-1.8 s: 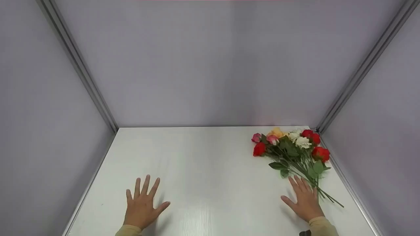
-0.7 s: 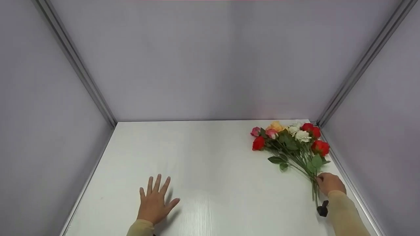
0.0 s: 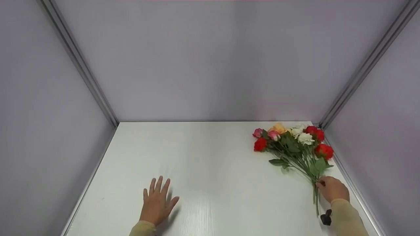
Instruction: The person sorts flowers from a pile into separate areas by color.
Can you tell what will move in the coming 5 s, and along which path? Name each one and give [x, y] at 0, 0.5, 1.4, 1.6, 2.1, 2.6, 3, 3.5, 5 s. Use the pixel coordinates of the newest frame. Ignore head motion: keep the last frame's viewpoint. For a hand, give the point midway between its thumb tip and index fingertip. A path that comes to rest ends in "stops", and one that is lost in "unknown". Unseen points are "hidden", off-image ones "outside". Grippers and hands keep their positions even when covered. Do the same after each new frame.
long-stemmed red rose: [285, 161] [272, 158] [214, 157] [211, 158] [208, 156] [175, 149] [144, 146] [123, 153] [131, 162]
left hand: [173, 189] [198, 184] [232, 177] [232, 177] [223, 175] [183, 170] [148, 170] [118, 178] [123, 183]
right hand: [316, 185] [299, 180] [237, 186] [234, 188] [234, 189] [274, 184] [295, 184] [320, 176] [318, 174]

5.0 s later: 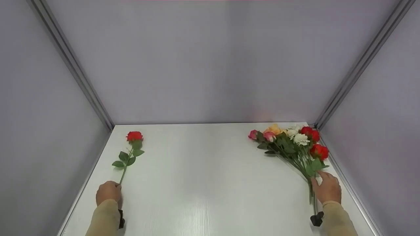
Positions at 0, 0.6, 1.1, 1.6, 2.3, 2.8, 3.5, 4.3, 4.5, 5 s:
pink rosebud with thin dark stem: [277, 153] [277, 153] [277, 153] [277, 153] [273, 150] [257, 146] [224, 146] [219, 145] [213, 145] [191, 150]
left hand: [118, 187] [117, 186] [127, 180] [147, 179] [160, 180] [187, 178] [235, 181] [228, 183] [216, 183] [182, 184]
right hand: [314, 175] [313, 178] [314, 185] [314, 185] [304, 182] [283, 179] [245, 184] [232, 190] [241, 189] [268, 189]

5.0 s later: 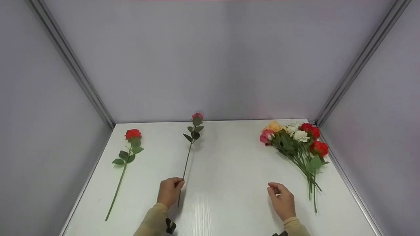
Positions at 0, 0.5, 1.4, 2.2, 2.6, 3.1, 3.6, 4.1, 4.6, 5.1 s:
pink rosebud with thin dark stem: [190, 147] [166, 154] [169, 157] stops
left hand: [182, 181] [161, 186] [163, 188] [164, 189] [164, 189] [163, 189] [162, 189] [161, 186] [174, 186] [177, 189]
right hand: [268, 186] [290, 190] [293, 191] [292, 193] [293, 194] [296, 193] [311, 187] [317, 177] [310, 177] [310, 179]

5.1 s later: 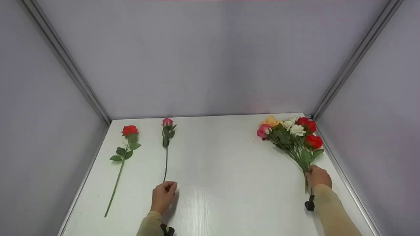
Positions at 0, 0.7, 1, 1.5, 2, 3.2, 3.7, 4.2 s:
yellow rose: hidden hidden [289, 139] [295, 136] [272, 134] [225, 144] [211, 142] [206, 149]
left hand: [175, 184] [175, 184] [175, 185] [176, 185] [192, 178] [226, 171] [211, 168] [205, 170]
right hand: [306, 173] [309, 167] [312, 163] [313, 159] [281, 162] [225, 177] [232, 180] [246, 183]

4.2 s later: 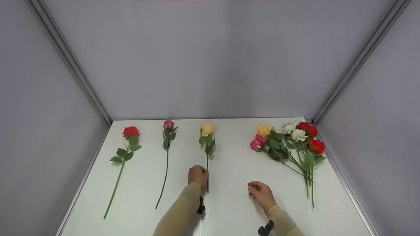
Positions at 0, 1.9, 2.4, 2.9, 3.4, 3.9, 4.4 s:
short-stemmed red rose: [312, 165] [312, 165] [312, 164] [316, 164] [327, 160] [302, 141] [265, 136]
left hand: [205, 173] [204, 174] [204, 174] [204, 174] [204, 173] [218, 167] [247, 175]
right hand: [247, 187] [314, 178] [309, 177] [313, 176] [322, 168] [297, 153] [262, 150]

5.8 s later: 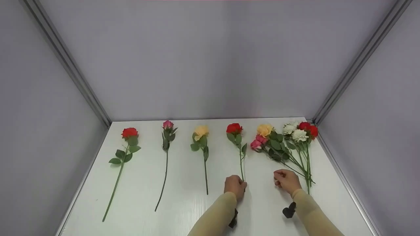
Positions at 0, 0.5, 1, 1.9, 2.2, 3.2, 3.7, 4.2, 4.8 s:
large pink rose: [280, 155] [280, 155] [280, 155] [280, 154] [280, 154] [292, 145] [293, 143] [270, 148] [252, 150]
left hand: [244, 184] [245, 184] [245, 184] [245, 184] [245, 184] [246, 184] [256, 188] [254, 189] [241, 190]
right hand: [273, 173] [281, 175] [292, 170] [297, 174] [296, 173] [305, 166] [287, 167] [258, 176] [245, 181]

